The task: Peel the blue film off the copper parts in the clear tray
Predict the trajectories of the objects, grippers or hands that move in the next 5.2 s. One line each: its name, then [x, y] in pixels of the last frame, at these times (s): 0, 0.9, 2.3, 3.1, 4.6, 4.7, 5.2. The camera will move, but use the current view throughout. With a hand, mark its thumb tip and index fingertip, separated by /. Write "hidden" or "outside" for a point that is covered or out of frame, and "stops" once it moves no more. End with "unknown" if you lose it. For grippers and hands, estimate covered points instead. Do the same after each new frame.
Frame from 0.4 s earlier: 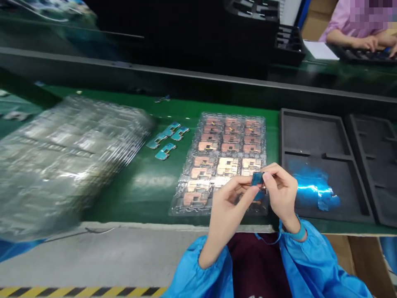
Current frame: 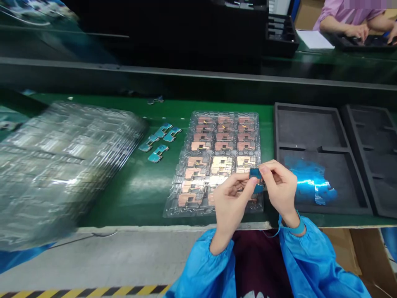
copper part: [256, 180] [259, 181] [258, 172] [249, 185] [243, 181] [243, 181] hidden
copper part: [155, 100] [155, 100] [155, 100] [155, 100] [188, 91] [204, 107] [261, 179]
blue film piece: [256, 177] [259, 187] [306, 171] hidden hidden hidden hidden
blue film piece: hidden hidden hidden hidden [188, 88] [205, 103] [262, 177]
left hand: [255, 178]/[255, 178] [255, 179]/[257, 174] [265, 178]/[253, 167] [244, 184]/[251, 184] [191, 95]/[192, 94] [207, 105]/[206, 104] [263, 176]/[262, 179]
right hand: [260, 167]/[257, 176] [266, 177]/[260, 178] [301, 173]/[304, 163] [287, 180]/[280, 173] [285, 179]/[278, 176] [282, 176]/[275, 171] [269, 171]/[265, 175]

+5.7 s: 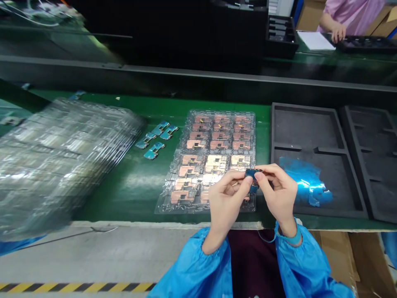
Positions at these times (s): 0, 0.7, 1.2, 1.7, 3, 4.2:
copper part: [252, 180] [255, 189] [259, 190] [248, 184] [257, 178] [242, 122]
blue film piece: [252, 178] [255, 189] [257, 197] [250, 192] hidden hidden
left hand: [255, 178]/[251, 181] [254, 186]/[256, 177] [254, 190]/[255, 182] [246, 180]/[247, 179] [263, 186]/[252, 176] [246, 131]/[247, 126]
right hand: [259, 172]/[254, 173] [263, 179]/[255, 172] [267, 190]/[258, 187] [258, 196]/[253, 197] [261, 187]/[262, 189] [284, 182]/[278, 177]

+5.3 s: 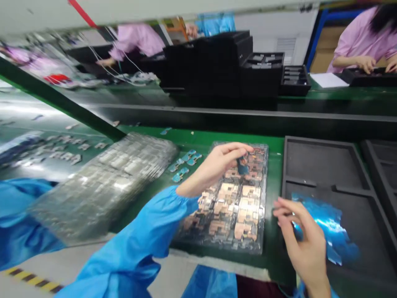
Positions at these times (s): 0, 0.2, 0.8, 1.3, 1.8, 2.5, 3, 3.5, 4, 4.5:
copper part: [243, 164] [259, 210] [267, 210] [267, 216] [266, 215] [264, 218] [254, 211] [250, 201] [266, 210] [254, 170]
blue film piece: [243, 166] [258, 214] [266, 208] [266, 214] [265, 215] [262, 224] [254, 220] [316, 230] hidden hidden
left hand: [249, 150]/[251, 151] [269, 199]/[266, 193] [266, 218]/[263, 220] [262, 213]/[262, 222] [265, 221]/[264, 217] [258, 222]/[263, 211] [249, 207]/[258, 204] [245, 203]/[251, 195] [265, 220]/[262, 209] [251, 171]/[255, 172]
right hand: [281, 216]/[278, 203] [264, 205]/[265, 193] [271, 202]/[270, 204] [271, 205]/[267, 210] [270, 206]/[265, 204] [272, 221]/[262, 217] [263, 239]/[255, 238] [317, 220]/[317, 215] [260, 213]/[264, 209] [288, 214]/[280, 206]

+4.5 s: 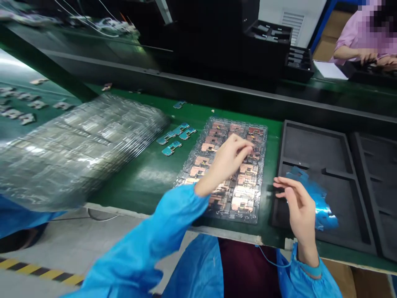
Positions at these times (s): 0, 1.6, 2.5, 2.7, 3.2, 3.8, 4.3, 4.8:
copper part: [253, 149] [252, 139] stops
copper part: [179, 104] [199, 96] [258, 191] [259, 191] [253, 193] [252, 188] [239, 183] [237, 175]
blue film piece: hidden [208, 111] [261, 192] [263, 193] [256, 198] [254, 196] [255, 200] hidden
left hand: [251, 148]/[254, 150] [211, 116]/[210, 116] [259, 191]/[260, 203] [260, 192]/[266, 195] [256, 192]/[264, 191] [251, 188]/[255, 188] [246, 177]/[253, 176] [249, 182]/[242, 172]
right hand: [285, 188]/[277, 181] [275, 186]/[272, 181] [267, 183]/[260, 191] [273, 179]/[262, 184] [267, 189]/[261, 183] [264, 198]/[257, 198] [268, 219]/[263, 225] [312, 185]/[323, 172]

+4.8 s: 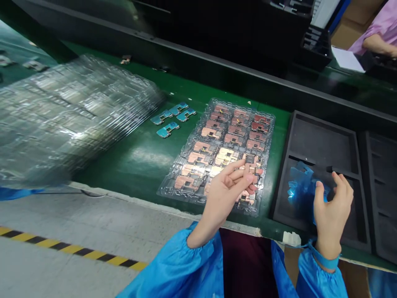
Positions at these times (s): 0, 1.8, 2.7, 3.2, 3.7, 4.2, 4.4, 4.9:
copper part: [185, 114] [209, 130] [268, 184] [272, 188] [262, 180] [257, 165] [261, 171] [259, 142]
blue film piece: hidden [209, 130] [265, 183] [267, 192] [260, 187] hidden hidden hidden
left hand: [256, 175]/[247, 163] [211, 130]/[210, 140] [270, 186]/[275, 189] [270, 188]/[277, 194] [259, 174]/[266, 173] [256, 162]/[261, 165] [263, 167]/[261, 179] [260, 142]/[257, 143]

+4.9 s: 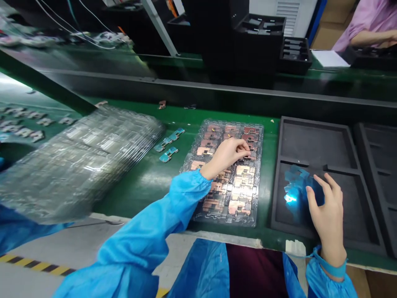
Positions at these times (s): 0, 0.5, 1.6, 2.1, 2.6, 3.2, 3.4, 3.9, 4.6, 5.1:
copper part: [190, 106] [190, 106] [190, 106] [195, 98] [203, 110] hidden hidden hidden [217, 199] [202, 193]
blue film piece: hidden hidden hidden hidden [213, 118] [248, 180] [252, 185] [241, 189] [239, 196] [248, 200]
left hand: [251, 152]/[248, 153] [245, 162]/[246, 159] [245, 154]/[246, 155] [208, 107]/[207, 103] [215, 118]/[214, 121] [248, 187]/[250, 185] [249, 189]/[253, 192] [241, 188]/[246, 181] [235, 184]/[241, 185] [237, 174]/[246, 175]

